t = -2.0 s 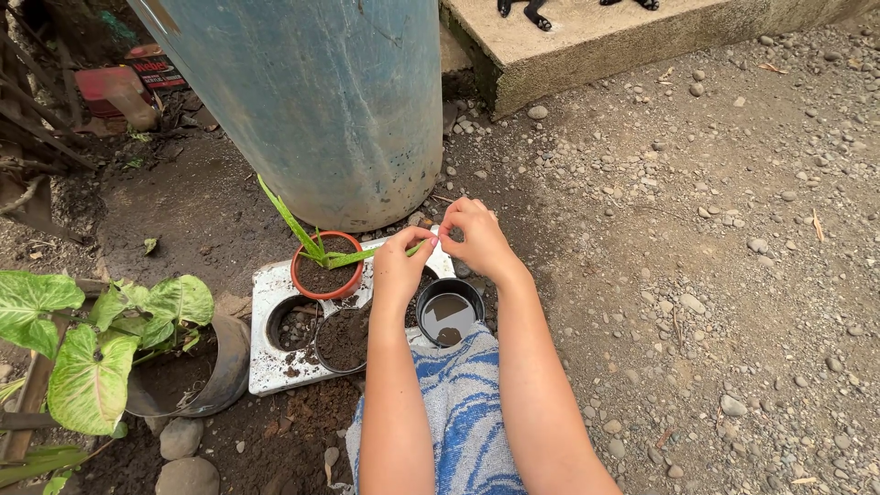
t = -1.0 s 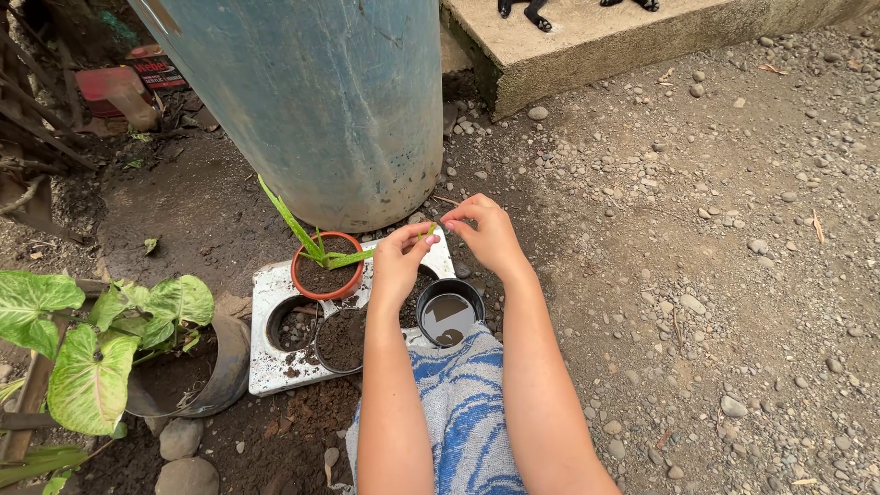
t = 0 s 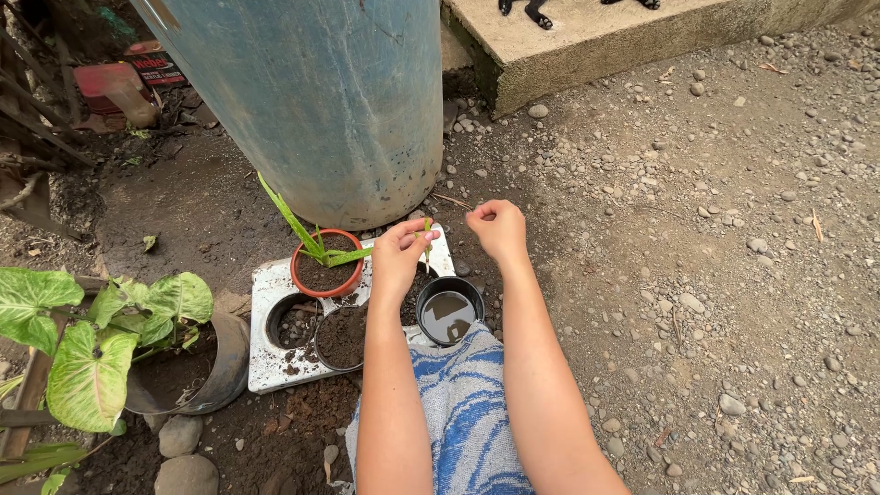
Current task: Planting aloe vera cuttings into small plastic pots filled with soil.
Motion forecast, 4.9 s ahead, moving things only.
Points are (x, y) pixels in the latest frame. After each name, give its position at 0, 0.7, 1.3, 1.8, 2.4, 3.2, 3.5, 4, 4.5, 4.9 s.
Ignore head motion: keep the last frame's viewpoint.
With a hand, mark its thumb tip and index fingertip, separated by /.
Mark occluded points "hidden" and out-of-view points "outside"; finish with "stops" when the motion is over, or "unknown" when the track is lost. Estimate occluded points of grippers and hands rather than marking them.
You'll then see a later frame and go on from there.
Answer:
small green aloe cutting: (426, 231) (420, 266) (437, 320) (449, 295) (404, 287) (329, 274) (327, 269) (342, 274) (355, 267) (337, 272)
left hand: (430, 234)/(429, 222) (425, 274)/(423, 269) (434, 308)/(438, 310) (449, 283)/(451, 279) (430, 290)/(431, 289) (323, 269)/(319, 265) (321, 261)/(319, 258) (333, 268)/(331, 262) (349, 261)/(335, 267) (332, 262)/(323, 260)
right hand: (469, 218)/(477, 217) (451, 291)/(449, 295) (446, 277)/(451, 288) (453, 264)/(458, 260) (467, 267)/(457, 253) (448, 316)/(446, 316) (447, 296)/(441, 286) (467, 301)/(453, 283) (455, 304)/(445, 287) (396, 234)/(402, 232)

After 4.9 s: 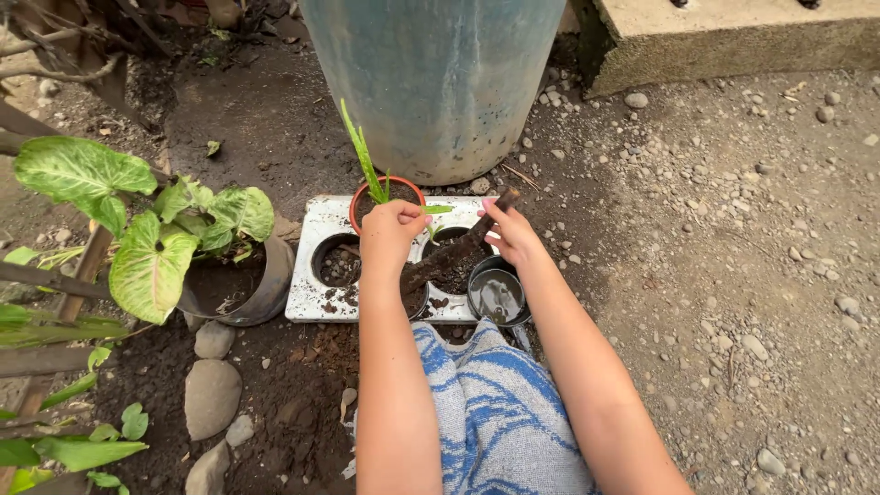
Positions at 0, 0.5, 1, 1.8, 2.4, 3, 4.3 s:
small green aloe cutting: (430, 230) (385, 239) (371, 265) (349, 267) (344, 268) (350, 264) (353, 268)
rusty metal trowel: (462, 245) (423, 241) (432, 240) (415, 241) (412, 245) (414, 251) (417, 253)
left hand: (429, 219)/(420, 214) (379, 231)/(374, 225) (362, 256)/(357, 251) (338, 259)/(335, 257) (334, 259)/(330, 257) (342, 259)/(337, 254) (344, 259)/(340, 255)
right hand: (484, 204)/(487, 203) (403, 217)/(414, 221) (433, 174)/(444, 198) (412, 188)/(426, 208) (401, 197)/(415, 213) (399, 210)/(414, 223) (399, 223)/(412, 234)

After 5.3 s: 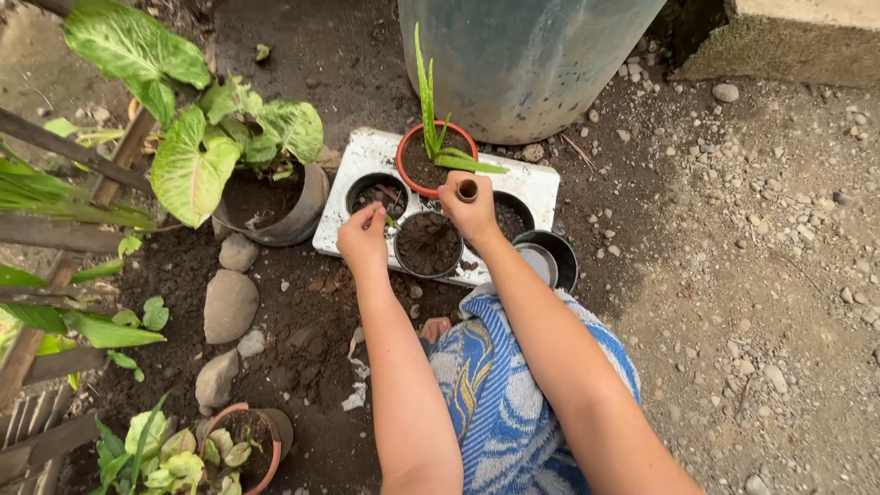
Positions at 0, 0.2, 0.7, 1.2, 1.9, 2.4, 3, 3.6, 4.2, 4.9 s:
right hand: (443, 187)/(454, 200) (450, 180)/(464, 195) (456, 180)/(467, 195) (436, 187)/(452, 203) (466, 170)/(480, 189) (456, 177)/(469, 192) (452, 175)/(465, 191) stops

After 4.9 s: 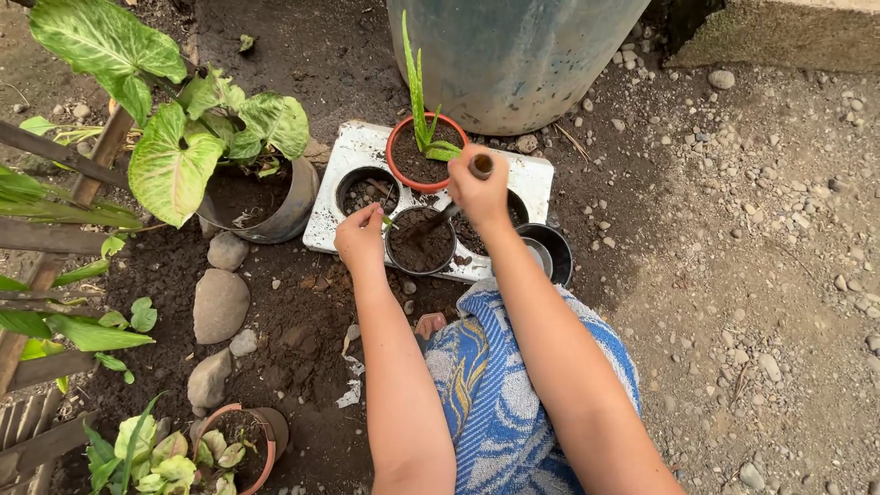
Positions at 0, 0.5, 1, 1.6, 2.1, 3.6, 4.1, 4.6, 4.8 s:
small green aloe cutting: (386, 220) (388, 218) (393, 223) (418, 242) (425, 245) (422, 241) hidden hidden hidden
rusty metal trowel: (448, 212) (444, 214) (463, 222) (484, 209) (489, 205) (483, 212) (479, 214) (482, 198) (480, 193)
left hand: (378, 209)/(375, 205) (379, 209)/(377, 204) (385, 214)/(382, 209) (413, 238)/(410, 230) (418, 245)/(414, 239) (415, 240)/(419, 234) stops
right hand: (448, 164)/(458, 181) (445, 168)/(457, 185) (469, 175)/(482, 189) (500, 161)/(512, 180) (508, 156)/(519, 173) (498, 169)/(507, 184) (482, 171)/(495, 187) (510, 147)/(515, 163) (518, 140)/(525, 160)

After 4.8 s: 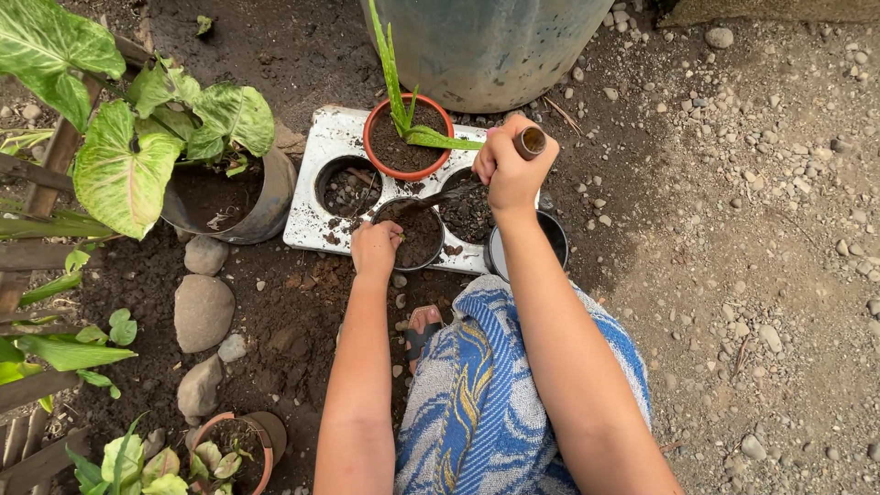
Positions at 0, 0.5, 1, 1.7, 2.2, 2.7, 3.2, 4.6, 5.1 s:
rusty metal trowel: (454, 193) (458, 189) (457, 194) (456, 200) (453, 226) (444, 229) (425, 236) (420, 196) (455, 199)
left hand: (391, 240)/(396, 230) (394, 241)/(398, 233) (397, 241)/(398, 232) (393, 239)/(396, 232) (394, 239)/(396, 232) (395, 239)/(396, 232) (396, 238)/(393, 226) (375, 248)/(359, 235) (370, 246)/(364, 219)
right hand: (492, 131)/(500, 153) (503, 126)/(508, 149) (492, 135)/(496, 156) (483, 143)/(491, 161) (460, 170)/(471, 189) (447, 184)/(461, 204) (423, 205)/(440, 223) (449, 152)/(460, 174) (489, 143)/(493, 162)

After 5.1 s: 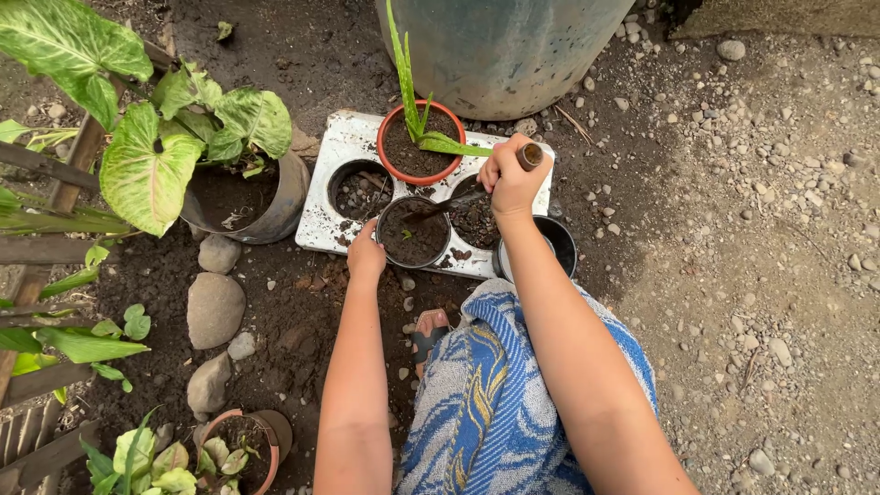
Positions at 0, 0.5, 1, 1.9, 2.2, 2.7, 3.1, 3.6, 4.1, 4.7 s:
rusty metal trowel: (465, 199) (436, 195) (441, 192) (449, 197) (444, 198) (455, 196) (461, 200) (451, 199) (453, 195) (460, 186)
left hand: (378, 246)/(374, 219) (386, 254)/(373, 242) (373, 241)/(364, 223) (380, 250)/(374, 230) (414, 267)/(371, 230) (415, 269)/(372, 233) (417, 269)/(371, 235) (422, 269)/(376, 234) (411, 260)/(375, 237) (402, 256)/(365, 234)
right hand: (499, 146)/(502, 164) (464, 150)/(470, 168) (471, 144)/(478, 166) (476, 150)/(483, 169) (463, 154)/(471, 174) (487, 143)/(495, 163) (493, 140)/(499, 162) (469, 146)/(480, 168) (469, 145)/(477, 166) (490, 140)/(496, 162)

